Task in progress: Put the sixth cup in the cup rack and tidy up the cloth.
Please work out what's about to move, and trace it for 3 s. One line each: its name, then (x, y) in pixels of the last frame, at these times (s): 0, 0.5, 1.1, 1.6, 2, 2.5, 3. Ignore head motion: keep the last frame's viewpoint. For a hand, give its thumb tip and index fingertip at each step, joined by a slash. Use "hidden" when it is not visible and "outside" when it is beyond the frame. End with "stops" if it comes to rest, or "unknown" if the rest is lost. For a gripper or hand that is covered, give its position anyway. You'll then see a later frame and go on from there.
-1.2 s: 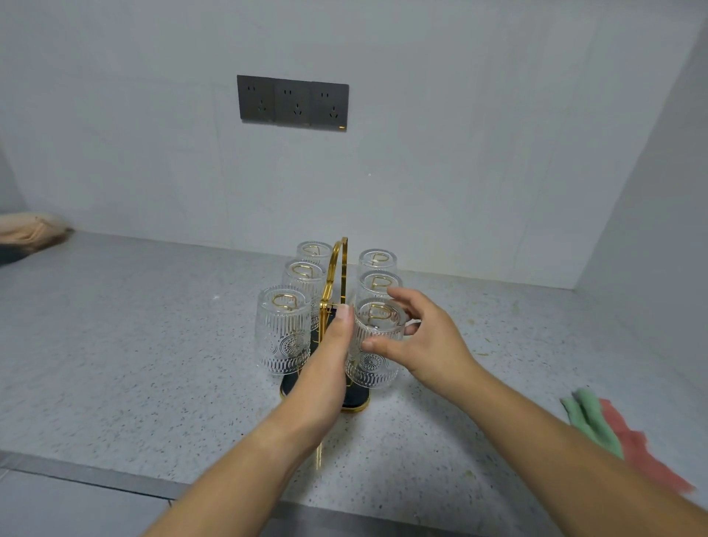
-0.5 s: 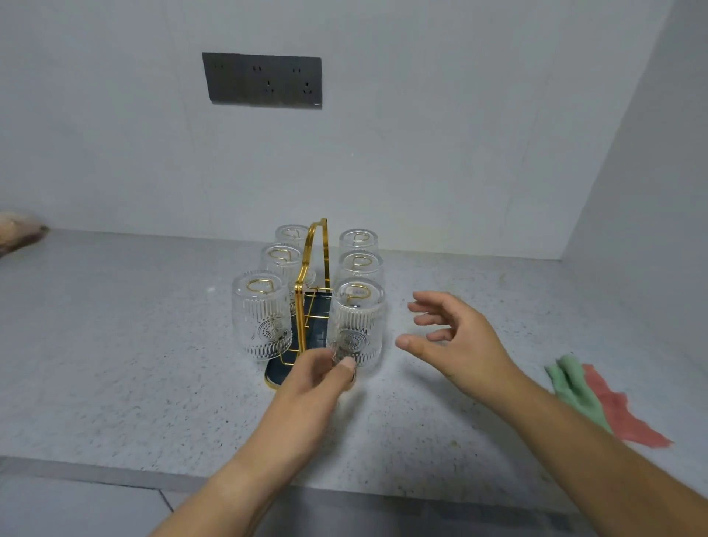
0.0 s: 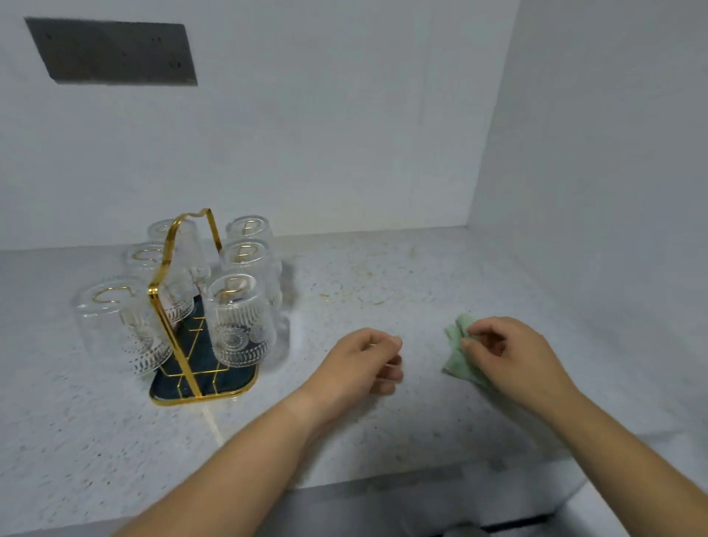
green and red cloth: (470, 354) (502, 357) (521, 372) (542, 369) (581, 360) (624, 366) (617, 363)
left hand: (398, 341)/(399, 355) (479, 349)/(473, 357) (497, 359)/(479, 359) (490, 358)/(503, 361) (542, 354)/(544, 349) (571, 344)/(577, 342) (550, 338)/(557, 330)
right hand: (463, 344)/(465, 341) (501, 338)/(488, 322) (504, 317)/(523, 347) (557, 343)/(559, 369) (592, 373)/(567, 386) (641, 390)/(603, 385) (650, 394)/(608, 393)

